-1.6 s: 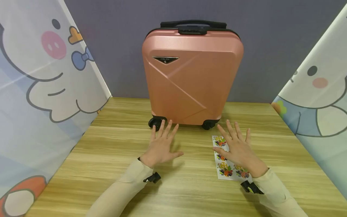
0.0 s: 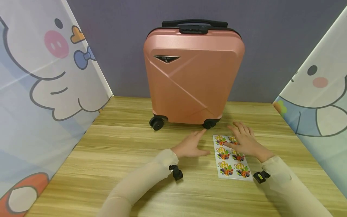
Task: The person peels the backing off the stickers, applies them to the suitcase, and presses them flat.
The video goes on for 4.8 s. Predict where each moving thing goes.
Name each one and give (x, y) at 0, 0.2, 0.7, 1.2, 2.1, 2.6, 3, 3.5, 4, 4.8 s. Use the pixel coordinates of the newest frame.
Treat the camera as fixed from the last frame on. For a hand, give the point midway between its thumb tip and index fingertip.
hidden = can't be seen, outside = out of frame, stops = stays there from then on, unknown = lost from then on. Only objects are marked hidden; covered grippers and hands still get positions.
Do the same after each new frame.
white sticker sheet: (232, 157) (232, 157) (232, 157) (231, 157) (229, 156) (226, 155) (226, 154) (224, 152) stops
round fruit sticker: (221, 140) (221, 140) (221, 140) (221, 140) (221, 138) (218, 136) (217, 135) (217, 135) stops
left hand: (209, 142) (211, 142) (215, 138) (216, 136) (215, 133) (215, 132) (213, 131) stops
right hand: (228, 136) (228, 137) (226, 139) (223, 141) (222, 141) (220, 138) (219, 135) stops

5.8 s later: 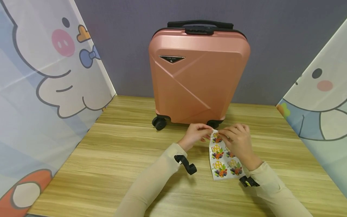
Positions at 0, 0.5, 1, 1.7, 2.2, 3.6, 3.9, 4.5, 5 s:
white sticker sheet: (225, 154) (226, 154) (224, 155) (224, 156) (222, 155) (223, 156) (222, 158) stops
round fruit sticker: hidden hidden hidden (230, 141) (228, 140) hidden hidden (220, 143) (220, 143)
left hand: (215, 131) (214, 131) (214, 132) (212, 132) (209, 132) (205, 136) (202, 137) (196, 132) (205, 132)
right hand: (220, 134) (221, 134) (223, 135) (225, 136) (223, 136) (223, 137) (221, 138) (220, 132) (216, 126)

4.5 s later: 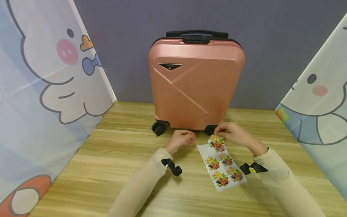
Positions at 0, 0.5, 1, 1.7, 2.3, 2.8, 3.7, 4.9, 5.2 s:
round fruit sticker: (216, 142) (212, 136) (208, 135) (205, 130) (205, 121) (205, 114) (206, 97) (205, 79) (206, 77)
left hand: (195, 136) (204, 136) (203, 135) (200, 129) (199, 119) (199, 111) (199, 95) (198, 77) (198, 74)
right hand: (218, 136) (214, 130) (212, 130) (210, 125) (212, 115) (211, 107) (214, 89) (213, 68) (214, 64)

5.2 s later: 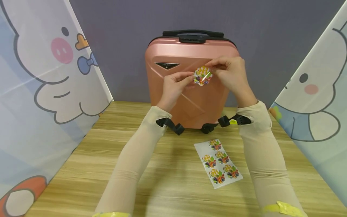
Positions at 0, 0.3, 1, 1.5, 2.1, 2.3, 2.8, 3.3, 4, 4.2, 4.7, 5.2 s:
left hand: (194, 73) (194, 70) (194, 72) (195, 73) (194, 73) (192, 73) (191, 72) (188, 75) (185, 79) (185, 80) (184, 83) (184, 84)
right hand: (210, 63) (211, 60) (212, 62) (212, 66) (217, 61) (217, 56) (207, 55) (205, 58) (199, 65) (198, 67) (200, 70) (203, 76)

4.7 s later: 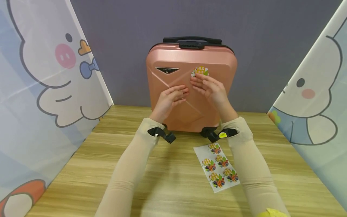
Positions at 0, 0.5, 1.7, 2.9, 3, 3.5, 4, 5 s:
left hand: (184, 87) (184, 88) (192, 99) (201, 125) (202, 127) (204, 136) (205, 144) (205, 148)
right hand: (200, 74) (203, 81) (210, 102) (211, 127) (211, 129) (215, 138) (216, 143) (214, 146)

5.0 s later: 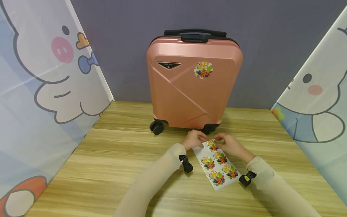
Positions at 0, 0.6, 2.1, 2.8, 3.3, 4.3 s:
white sticker sheet: (215, 162) (213, 160) (210, 156) (213, 155) (214, 155) (212, 151)
round fruit sticker: (213, 145) (212, 143) (212, 138) stops
left hand: (207, 145) (206, 142) (204, 133) (204, 133) (203, 133) (200, 132)
right hand: (216, 143) (212, 140) (213, 136) (214, 136) (215, 135) (217, 132)

